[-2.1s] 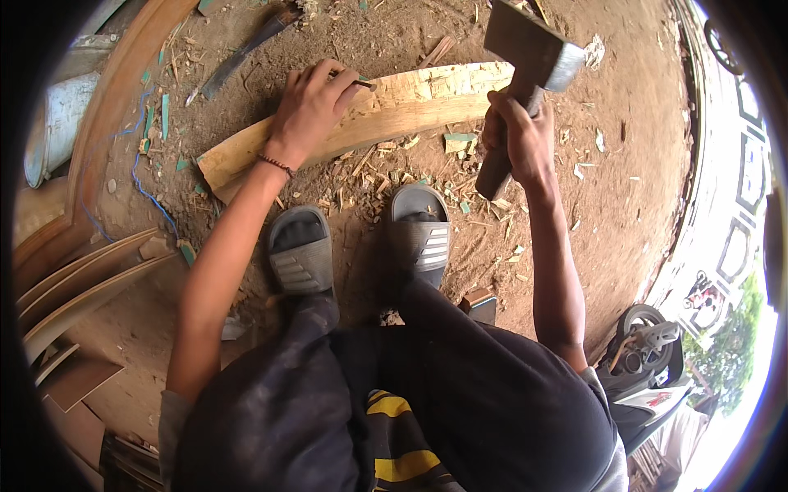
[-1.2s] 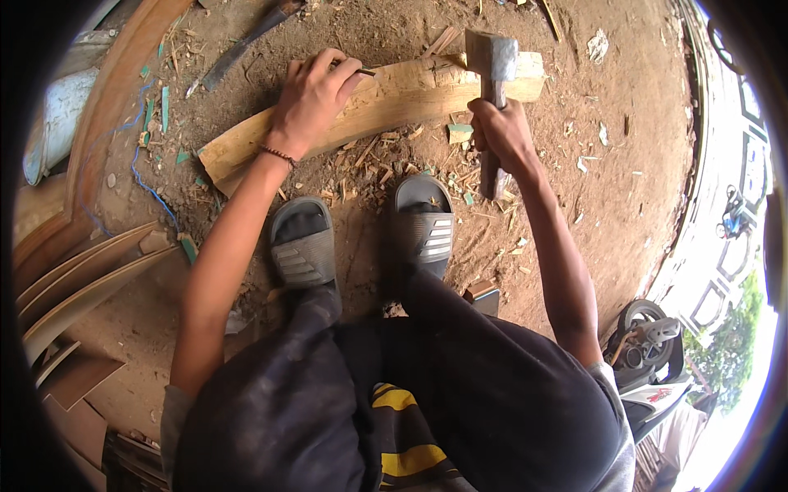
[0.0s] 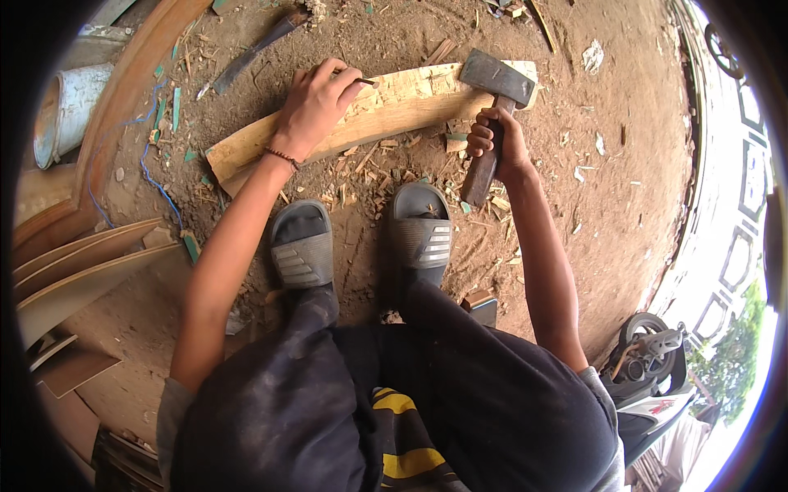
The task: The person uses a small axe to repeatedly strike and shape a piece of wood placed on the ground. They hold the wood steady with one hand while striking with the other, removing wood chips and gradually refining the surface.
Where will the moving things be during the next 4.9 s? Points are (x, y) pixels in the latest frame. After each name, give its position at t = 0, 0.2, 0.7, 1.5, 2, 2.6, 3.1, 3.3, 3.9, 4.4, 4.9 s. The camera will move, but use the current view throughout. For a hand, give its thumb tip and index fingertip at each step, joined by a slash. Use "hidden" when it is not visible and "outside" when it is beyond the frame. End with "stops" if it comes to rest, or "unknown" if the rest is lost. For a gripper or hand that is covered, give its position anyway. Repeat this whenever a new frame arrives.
small axe with wooden handle: (496, 116) (499, 115) (520, 83) (438, 108) (460, 114) (468, 115) (468, 123) (467, 120) (470, 120) (478, 127) (514, 106)
curved piece of pale wood: (376, 107) (376, 107) (376, 107) (376, 107) (376, 107) (369, 114) (360, 121) (358, 118) (369, 115) stops
thin dark metal rod: (355, 79) (355, 79) (357, 78) (343, 44) stops
left hand: (359, 86)/(357, 77) (357, 86)/(356, 77) (360, 85)/(357, 77) (295, 66)/(288, 64) (290, 75)/(285, 73) (357, 57)/(348, 53) (234, 118)/(233, 113) (248, 122)/(243, 116) (258, 142)/(252, 126) (241, 130)/(248, 124) (241, 130)/(246, 126)
right hand: (488, 107)/(490, 122) (491, 104)/(495, 119) (483, 93)/(488, 112) (421, 128)/(428, 142) (436, 127)/(443, 144) (474, 114)/(463, 114) (467, 134)/(469, 150) (466, 132)/(468, 148) (458, 132)/(462, 145) (466, 150)/(469, 162) (479, 129)/(481, 134)

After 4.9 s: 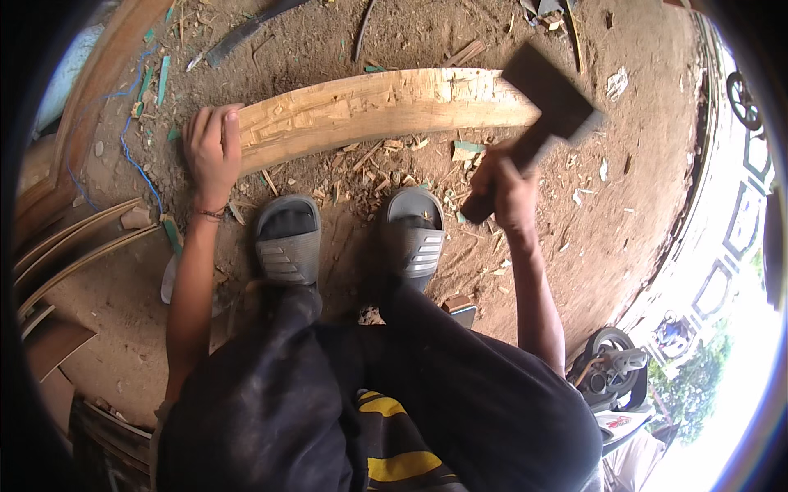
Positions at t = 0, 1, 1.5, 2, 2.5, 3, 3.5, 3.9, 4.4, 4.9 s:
small axe with wooden handle: (537, 132) (569, 149) (506, 133) (489, 134) (703, 234) (594, 128) (485, 123) (494, 121) (525, 125) (630, 150)
left hand: (232, 111)/(238, 105) (235, 110)/(234, 106) (237, 107)/(234, 107) (238, 108)/(235, 108) (242, 106)/(237, 108) (245, 104)/(238, 108) (245, 103)/(237, 107) (245, 101)/(237, 106) (244, 103)/(239, 106) (234, 106)/(238, 106)
right hand: (495, 148)/(496, 154) (526, 160)/(525, 171) (481, 165)/(482, 175) (471, 161)/(473, 172) (649, 191)/(635, 194) (551, 153)/(545, 163) (449, 147)/(448, 163) (472, 141)/(464, 150) (544, 101)/(534, 102) (651, 105)/(632, 125)

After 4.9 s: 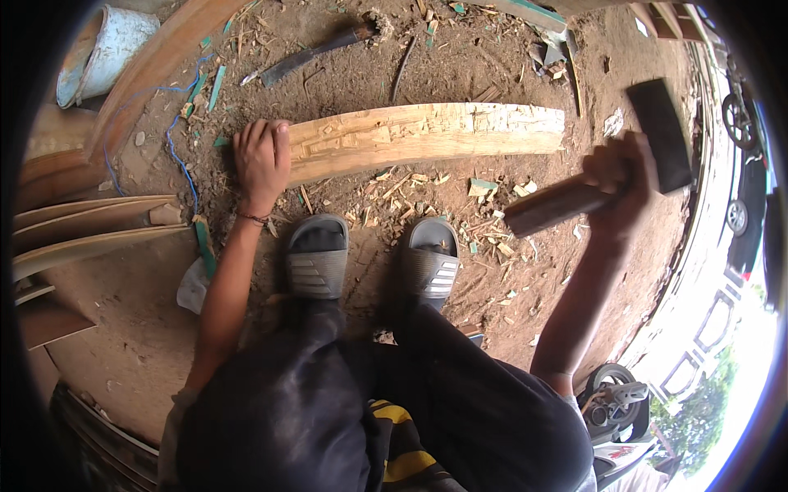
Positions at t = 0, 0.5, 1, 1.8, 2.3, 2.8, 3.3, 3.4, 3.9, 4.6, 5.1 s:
small axe with wooden handle: (616, 176) (552, 177) (522, 163) (589, 136) (512, 152) (550, 134) (467, 173) (465, 176) (471, 185) (723, 227) (518, 193)
chisel with frayed wooden handle: (320, 49) (320, 49) (320, 49) (320, 49) (320, 49) (320, 49) (320, 49) (320, 49) (338, 30) (448, 68) (410, 49)
left hand: (284, 126)/(285, 127) (289, 122)/(284, 124) (292, 121)/(286, 123) (292, 120)/(287, 120) (293, 117)/(287, 116) (291, 117)/(286, 117) (292, 105)/(286, 103) (312, 77)/(304, 70) (379, 28)/(355, 20) (477, 72)/(470, 74) (456, 34)/(434, 58)
right hand: (631, 138)/(616, 155) (533, 158)/(534, 175) (502, 149)/(507, 161) (573, 118)/(575, 137) (495, 138)/(503, 150) (515, 120)/(521, 144) (459, 153)/(469, 169) (456, 153)/(465, 170) (458, 160)/(464, 176) (739, 173)/(723, 201) (517, 183)/(506, 182)

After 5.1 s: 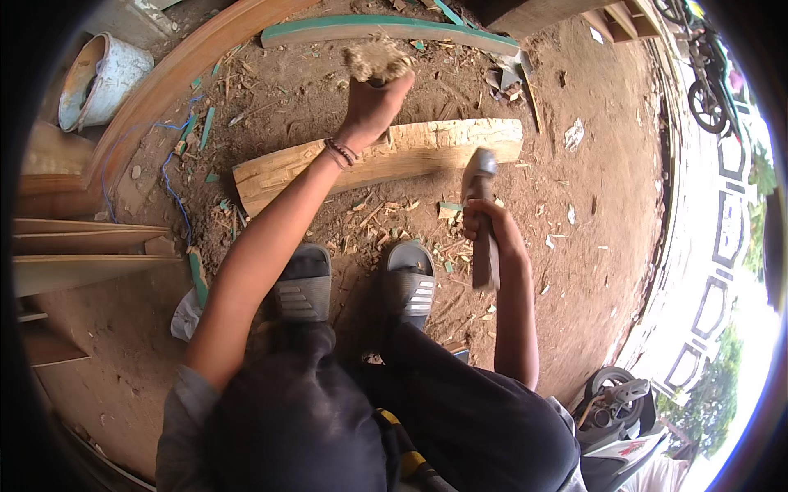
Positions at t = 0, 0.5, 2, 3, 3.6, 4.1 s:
small axe with wooden handle: (481, 209) (485, 198) (546, 149) (547, 144) (616, 97) (596, 131)
chisel with frayed wooden handle: (373, 90) (406, 94) (431, 116) stops
left hand: (413, 72)/(395, 95) (437, 93)/(424, 93) (482, 108)/(467, 111) (473, 127)/(462, 113) (482, 119)/(472, 116) (472, 122)/(465, 117)
right hand: (479, 200)/(470, 200) (485, 196)/(474, 189) (527, 200)/(533, 174) (527, 192)/(540, 171) (565, 133)/(579, 113) (572, 164)/(571, 154)

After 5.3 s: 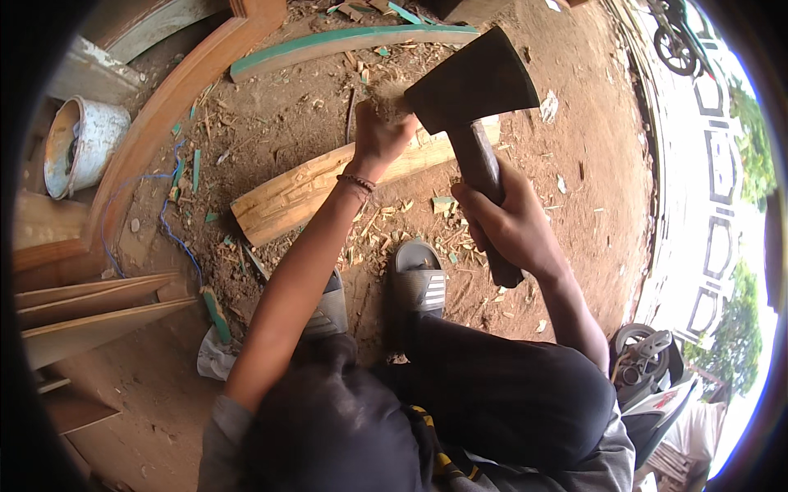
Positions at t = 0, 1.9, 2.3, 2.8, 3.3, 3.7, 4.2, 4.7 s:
small axe with wooden handle: (477, 148) (459, 235) (466, 229) (477, 243) (473, 248) stops
curved piece of pale wood: (367, 166) (390, 159) (400, 167) (432, 190) stops
chisel with frayed wooden handle: (384, 123) (330, 148) (324, 157) (312, 189) (418, 125) (461, 141) (476, 127) (463, 137)
left hand: (411, 107)/(412, 110) (370, 156)/(351, 147) (365, 166)/(346, 161) (349, 179)/(347, 169) (459, 98)/(448, 106) (480, 132)/(484, 113) (500, 123)/(506, 120) (492, 123)/(494, 120)
right hand: (462, 193)/(470, 192) (449, 246)/(448, 251) (458, 238)/(460, 243) (472, 253)/(471, 258) (465, 257)/(468, 261) stops

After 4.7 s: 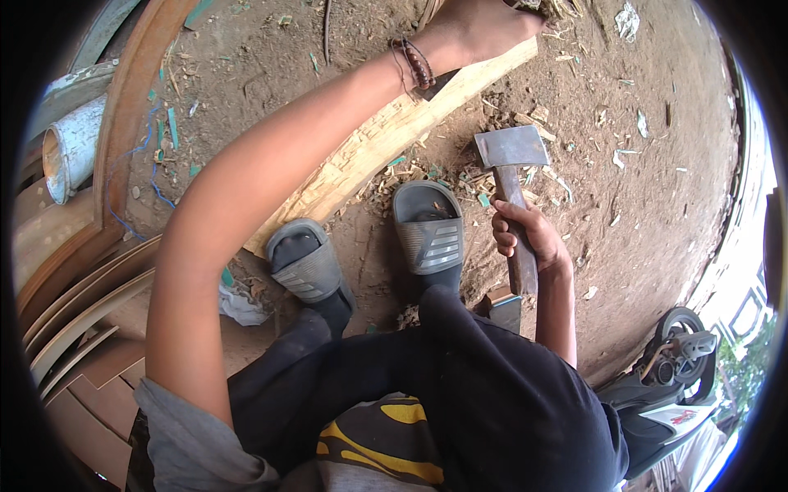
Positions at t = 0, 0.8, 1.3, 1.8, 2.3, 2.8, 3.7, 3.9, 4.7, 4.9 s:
small axe with wooden handle: (511, 197) (533, 190) (635, 141) (656, 83) (634, 68) hidden (716, 85) hidden (611, 40) (669, 60)
chisel with frayed wooden handle: (486, 34) (484, 35) (509, 30) (496, 25) (500, 22) (499, 15) (494, 10) (496, 10) (482, 9) (481, 10)
left hand: (532, 15)/(537, 12) (537, 21)/(546, 13) (557, 26)/(562, 21) (543, 30)/(541, 35) (545, 30)/(527, 31) (538, 23)/(523, 27) (531, 23)/(509, 28) (530, 23)/(511, 29) (524, 19)/(503, 23) (516, 18)/(497, 25)
right hand: (499, 204)/(497, 203) (520, 192)/(517, 194) (627, 149)/(613, 148) (650, 94)/(639, 106) (638, 71)/(632, 91) (678, 40)/(677, 42) (718, 83)/(704, 82) unknown

